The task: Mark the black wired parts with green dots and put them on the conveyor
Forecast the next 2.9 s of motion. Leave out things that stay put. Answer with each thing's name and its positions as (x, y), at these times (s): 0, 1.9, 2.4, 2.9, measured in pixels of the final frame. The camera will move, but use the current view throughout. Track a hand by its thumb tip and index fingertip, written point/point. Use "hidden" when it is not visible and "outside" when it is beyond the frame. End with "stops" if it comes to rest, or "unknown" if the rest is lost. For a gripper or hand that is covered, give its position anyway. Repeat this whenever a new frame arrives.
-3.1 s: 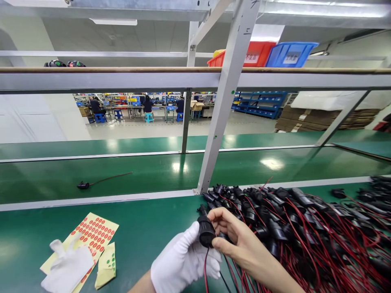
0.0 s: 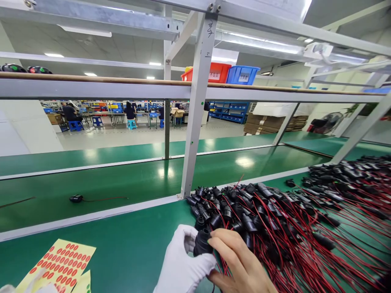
black part with red wire: (203, 243) (264, 287) outside outside
right hand: (213, 258)/(205, 241) outside/(263, 285) unknown

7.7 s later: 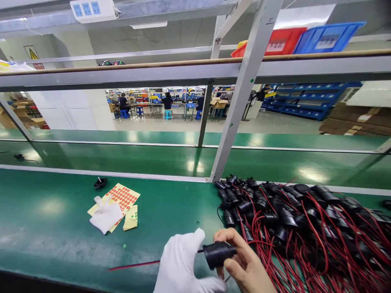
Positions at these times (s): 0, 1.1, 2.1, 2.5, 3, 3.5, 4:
black part with red wire: (218, 254) hidden (135, 160) stops
black part with red wire: (229, 218) (229, 218) (229, 217) (220, 230) (232, 274) (229, 256) (224, 256)
right hand: (225, 260)/(216, 246) (244, 182)/(245, 182) (225, 219)/(226, 210) (224, 242)/(220, 224) unknown

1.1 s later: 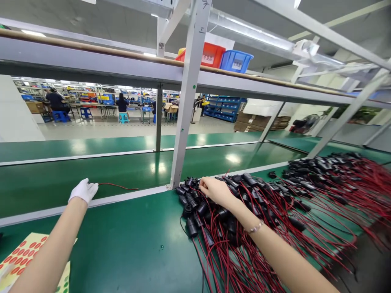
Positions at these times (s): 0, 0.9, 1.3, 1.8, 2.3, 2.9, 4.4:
black part with red wire: (191, 227) (192, 228) (185, 258) outside outside outside (86, 191)
right hand: (199, 186)/(200, 186) (188, 231)/(188, 221) (190, 269)/(184, 248) unknown

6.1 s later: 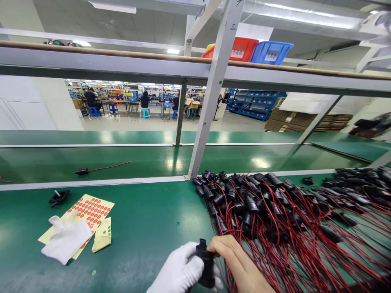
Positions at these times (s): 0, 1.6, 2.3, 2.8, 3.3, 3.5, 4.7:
black part with red wire: (205, 262) (223, 254) (94, 206) (1, 171) stops
black part with red wire: hidden hidden (211, 187) (190, 189) (202, 241) (207, 251) (211, 237)
left hand: (207, 259)/(218, 264) (227, 272)/(216, 253) unknown

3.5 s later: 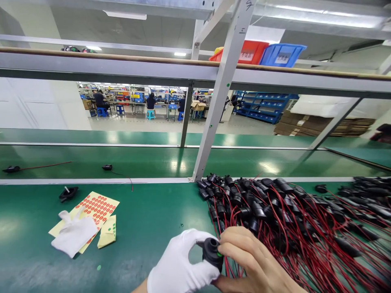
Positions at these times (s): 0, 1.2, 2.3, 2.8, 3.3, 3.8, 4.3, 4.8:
black part with red wire: (211, 252) (216, 239) (136, 151) (100, 171) stops
black part with red wire: hidden hidden hidden hidden (192, 211) (196, 237) (203, 246) (207, 236)
left hand: (213, 265)/(215, 248) (223, 245)/(216, 242) (140, 146)/(142, 147) (151, 168)/(156, 171) (189, 225)/(191, 222) (203, 255)/(202, 231) (208, 270)/(201, 250) (200, 228)/(217, 253)
right hand: (220, 260)/(216, 251) (224, 255)/(217, 226) (237, 221)/(235, 231) unknown

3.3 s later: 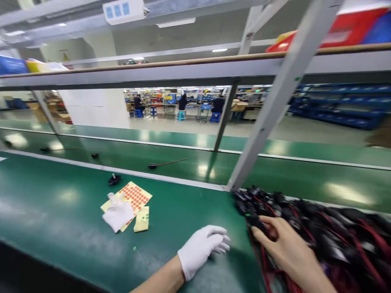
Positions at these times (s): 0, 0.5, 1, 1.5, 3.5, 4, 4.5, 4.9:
black part with red wire: (257, 224) (253, 254) (260, 266) (268, 257) (171, 163) (107, 155) stops
black part with red wire: hidden hidden hidden hidden (256, 191) (250, 201) (239, 253) (249, 272)
left hand: (227, 237)/(228, 233) (246, 276)/(244, 249) outside/(242, 269) (246, 244)/(267, 281) (178, 160)/(180, 161) (240, 210)/(252, 218) (248, 279)/(242, 251) outside/(242, 273)
right hand: (256, 229)/(256, 223) (258, 273)/(255, 249) (262, 288)/(255, 269) (257, 272)/(255, 256) (249, 185)/(252, 182) (260, 204)/(256, 215) (259, 278)/(264, 266) outside/(260, 278)

